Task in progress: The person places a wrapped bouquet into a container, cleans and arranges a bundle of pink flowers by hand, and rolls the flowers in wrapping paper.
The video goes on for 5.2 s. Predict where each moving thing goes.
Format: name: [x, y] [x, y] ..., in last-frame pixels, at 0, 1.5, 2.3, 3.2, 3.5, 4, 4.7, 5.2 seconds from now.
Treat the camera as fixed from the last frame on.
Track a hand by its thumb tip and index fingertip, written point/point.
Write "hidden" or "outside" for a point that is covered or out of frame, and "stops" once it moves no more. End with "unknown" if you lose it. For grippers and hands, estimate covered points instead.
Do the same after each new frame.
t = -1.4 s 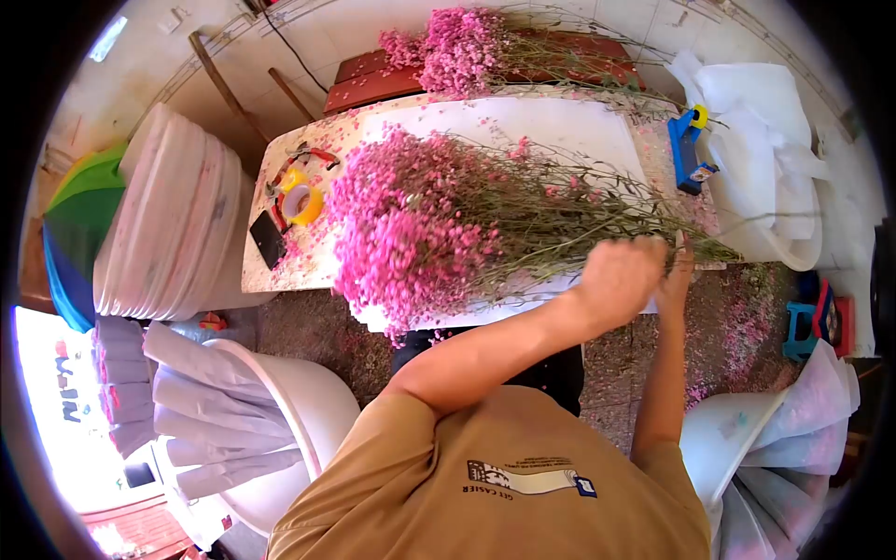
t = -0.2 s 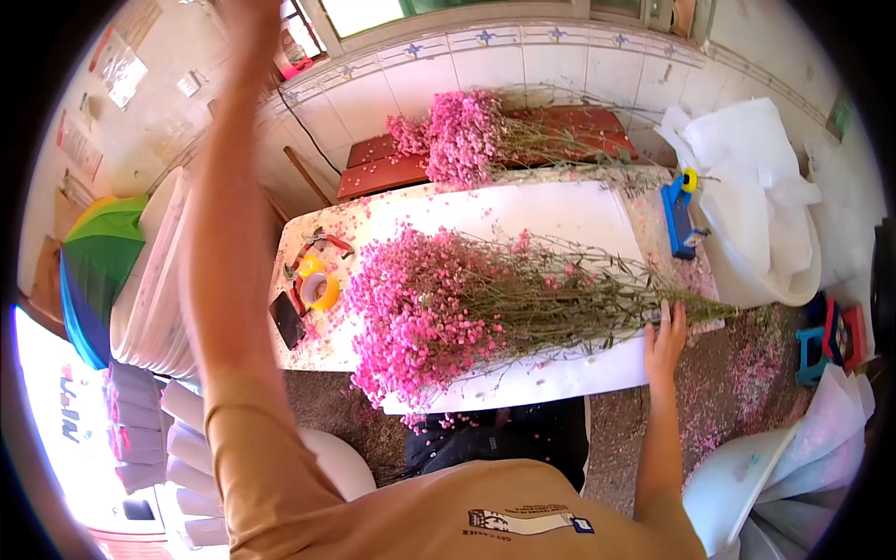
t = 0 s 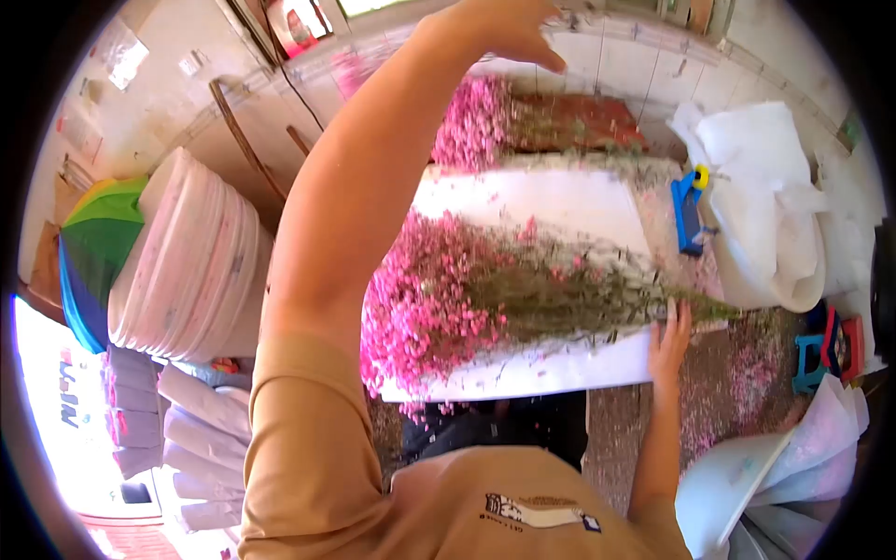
left hand: [559, 56]/[544, 15] [414, 447]/[409, 445] [374, 403]/[370, 401] [333, 380]/[337, 381] [383, 397]/[384, 386] [395, 403]/[393, 390] stops
right hand: [657, 322]/[675, 298] [472, 343]/[468, 300] [395, 354]/[387, 333] [405, 383]/[391, 371] [418, 391]/[400, 378] [414, 378]/[383, 338] [425, 388]/[417, 382] [417, 378]/[416, 371]

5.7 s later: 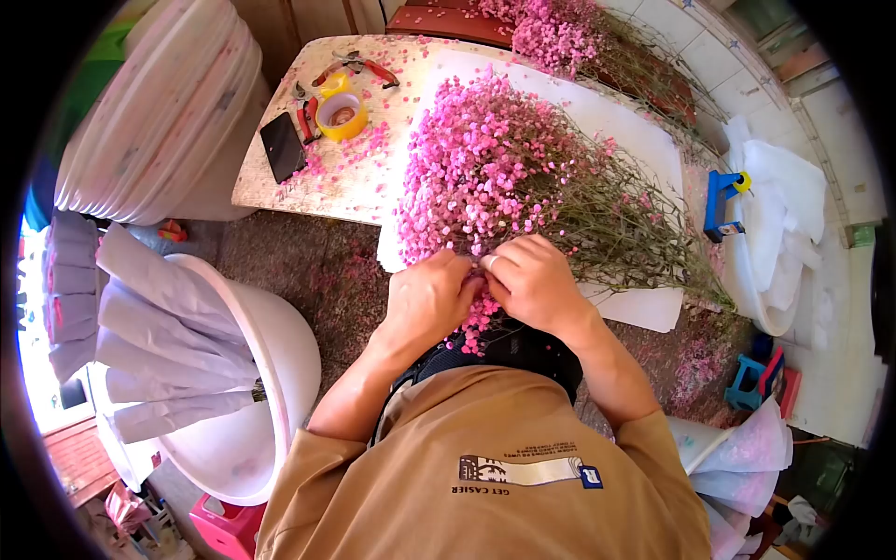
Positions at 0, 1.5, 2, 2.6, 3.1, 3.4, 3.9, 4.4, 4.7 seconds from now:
bundle of pink flowers: [525, 189] [525, 189] [525, 189] [525, 189] [525, 189] [525, 189] [525, 189] [506, 194] [510, 196]
left hand: [474, 279]/[470, 261] [336, 238]/[351, 241] [448, 274]/[452, 255] [469, 279]/[464, 274] [427, 247]/[431, 246] [357, 238]/[369, 232] [401, 344]/[396, 321] [453, 297]/[444, 254] [453, 295]/[451, 263]
right hand: [493, 276]/[498, 271] [481, 286]/[478, 227] [483, 286]/[476, 220] [489, 289]/[477, 230] [489, 279]/[479, 224] [486, 278]/[478, 227] [522, 245]/[511, 206] [490, 104]/[504, 80] [454, 248]/[451, 212]

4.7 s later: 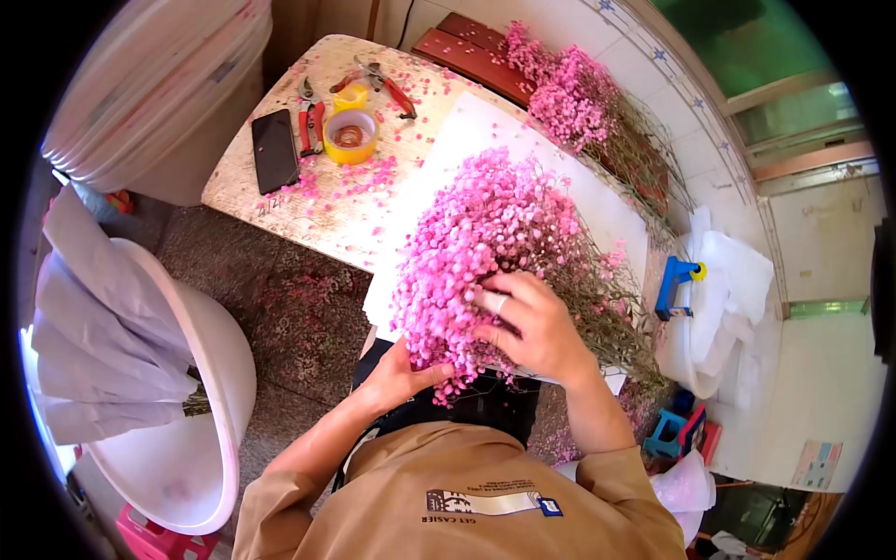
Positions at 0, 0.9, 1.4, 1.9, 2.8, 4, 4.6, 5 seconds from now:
bundle of pink flowers: [504, 266] [485, 268] [495, 292] [509, 274] [645, 416] [651, 426] [736, 290] [507, 280]
white wrapping paper sheet: [560, 182] [560, 182] [560, 182] [560, 182] [560, 182] [645, 265] [525, 264] [503, 204]
left hand: [457, 369]/[450, 331] [452, 335]/[443, 304] [466, 320]/[475, 309] [458, 333]/[458, 305] [393, 298]/[425, 281] [619, 311]/[626, 299] [532, 361]/[534, 339] [503, 371]/[503, 362]
right hand: [479, 333]/[483, 297] [478, 172]/[483, 183] [488, 335]/[490, 246] [498, 273]/[485, 226] [635, 396]/[660, 379] [676, 445]/[693, 443] [753, 345]/[795, 324] [497, 288]/[501, 218]

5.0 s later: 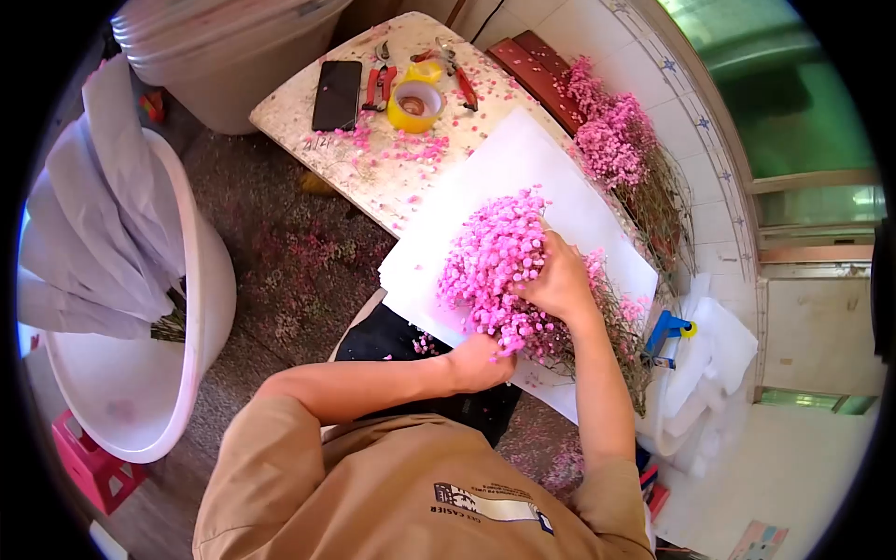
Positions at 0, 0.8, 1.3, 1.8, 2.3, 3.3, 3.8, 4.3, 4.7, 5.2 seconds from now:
bundle of pink flowers: [521, 283] [512, 275] [534, 333] [592, 301] hidden hidden hidden hidden hidden hidden
white wrapping paper sheet: [539, 210] [513, 189] [620, 268] [639, 337] [647, 307] [644, 303] [651, 292] [632, 300] [640, 317] [619, 351]
left hand: [497, 369]/[499, 361] [458, 341]/[466, 325] [500, 308]/[510, 291] [522, 261]/[518, 246] [514, 280]/[582, 257] [533, 274]/[541, 257] [530, 271]/[579, 243] [552, 248]/[555, 228] [547, 262]/[570, 242] [537, 339]/[580, 294]
right hand: [516, 283]/[538, 220] [506, 275]/[519, 222] [493, 300]/[489, 264] [530, 341]/[580, 275] [554, 297]/[584, 244] [565, 319]/[562, 276] [574, 315]/[595, 268] [580, 303]/[586, 260] [577, 323]/[597, 280] [552, 367]/[581, 332]

